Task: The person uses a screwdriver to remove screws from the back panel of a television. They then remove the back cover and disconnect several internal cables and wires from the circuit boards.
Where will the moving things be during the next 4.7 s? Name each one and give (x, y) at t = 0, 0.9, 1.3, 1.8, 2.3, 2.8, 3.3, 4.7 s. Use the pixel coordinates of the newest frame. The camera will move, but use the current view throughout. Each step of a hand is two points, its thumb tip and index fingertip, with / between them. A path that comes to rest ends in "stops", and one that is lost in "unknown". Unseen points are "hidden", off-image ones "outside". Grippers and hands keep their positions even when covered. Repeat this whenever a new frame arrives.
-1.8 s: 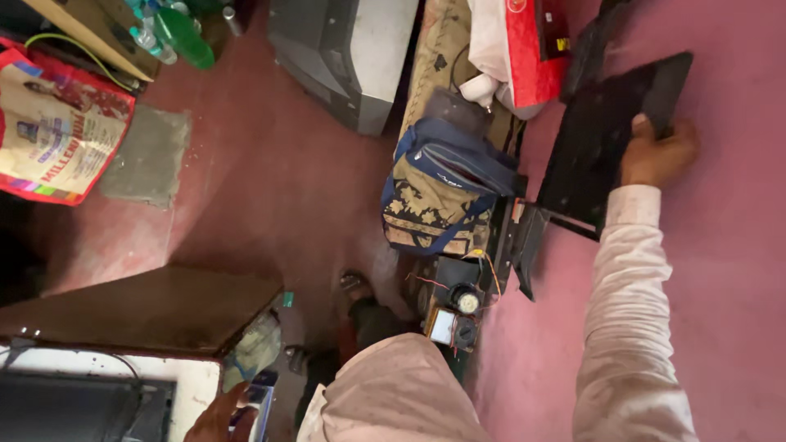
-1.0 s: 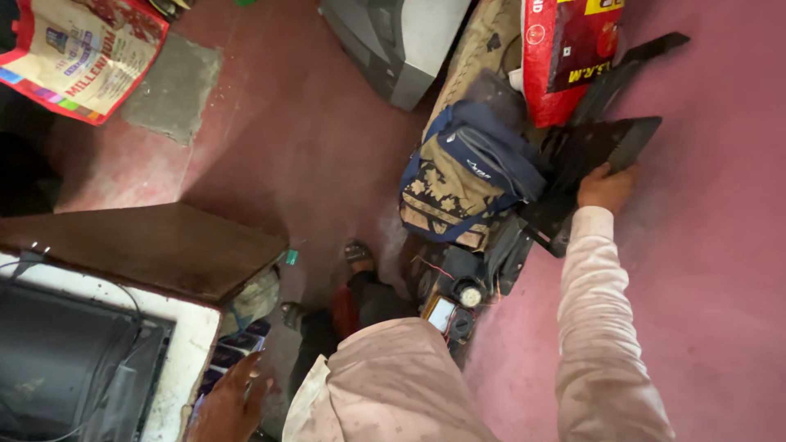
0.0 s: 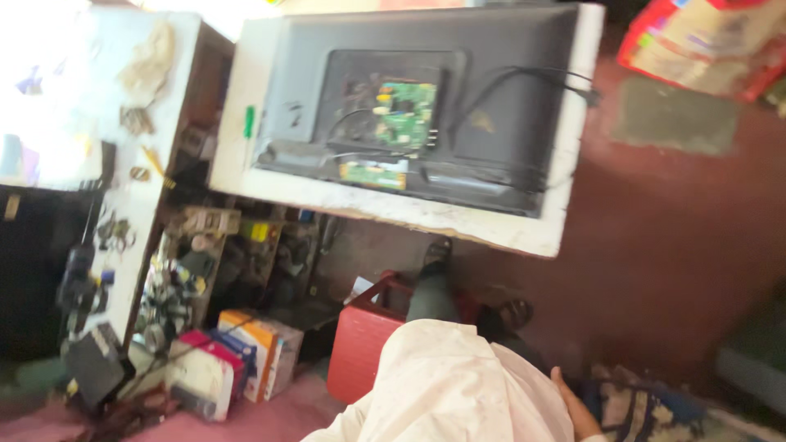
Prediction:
black power cord with plug: (504, 76) (517, 133) (583, 236) (388, 258) (328, 281) (363, 255) (410, 238) (410, 238)
left hand: (389, 358)/(384, 369) (302, 243)/(307, 246) (326, 235)/(329, 239) (266, 168)/(281, 168) (211, 269)/(219, 267) (280, 225)/(278, 217) (382, 126)/(386, 114) (405, 122)/(396, 118)
right hand: (538, 367)/(526, 374) (575, 165)/(585, 169) (606, 205)/(611, 202) (392, 258)/(396, 227) (617, 161)/(630, 170) (373, 232)/(370, 228) (384, 227)/(388, 223) (386, 225)/(394, 224)

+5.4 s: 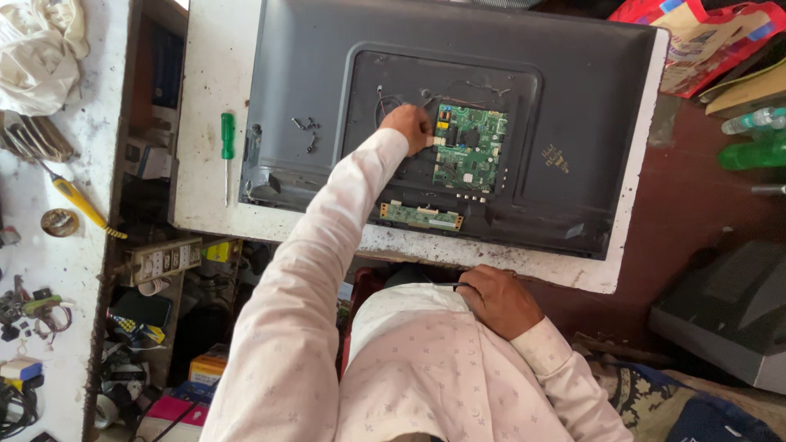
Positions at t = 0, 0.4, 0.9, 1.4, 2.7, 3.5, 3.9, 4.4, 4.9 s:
black power cord with plug: (459, 285) (463, 288) (460, 295) (425, 294) (360, 256) (401, 353) (394, 347) (335, 223) (343, 244)
orange multimeter: hidden hidden hidden hidden hidden (523, 426) (519, 429) (541, 394) (566, 358)
left hand: (434, 139)/(429, 135) (433, 136)/(431, 131) (430, 131)/(428, 124) (408, 144)/(405, 127) (381, 314)/(379, 305) (392, 353)/(399, 345) (383, 348)/(392, 341) (409, 361)/(417, 354) (394, 325)/(407, 315)
right hand: (461, 290)/(464, 285) (465, 294)/(468, 290) (462, 299)/(464, 295) (435, 301)/(432, 288) (460, 294)/(487, 269) outside outside (437, 380)/(459, 364) (536, 363)/(576, 354)

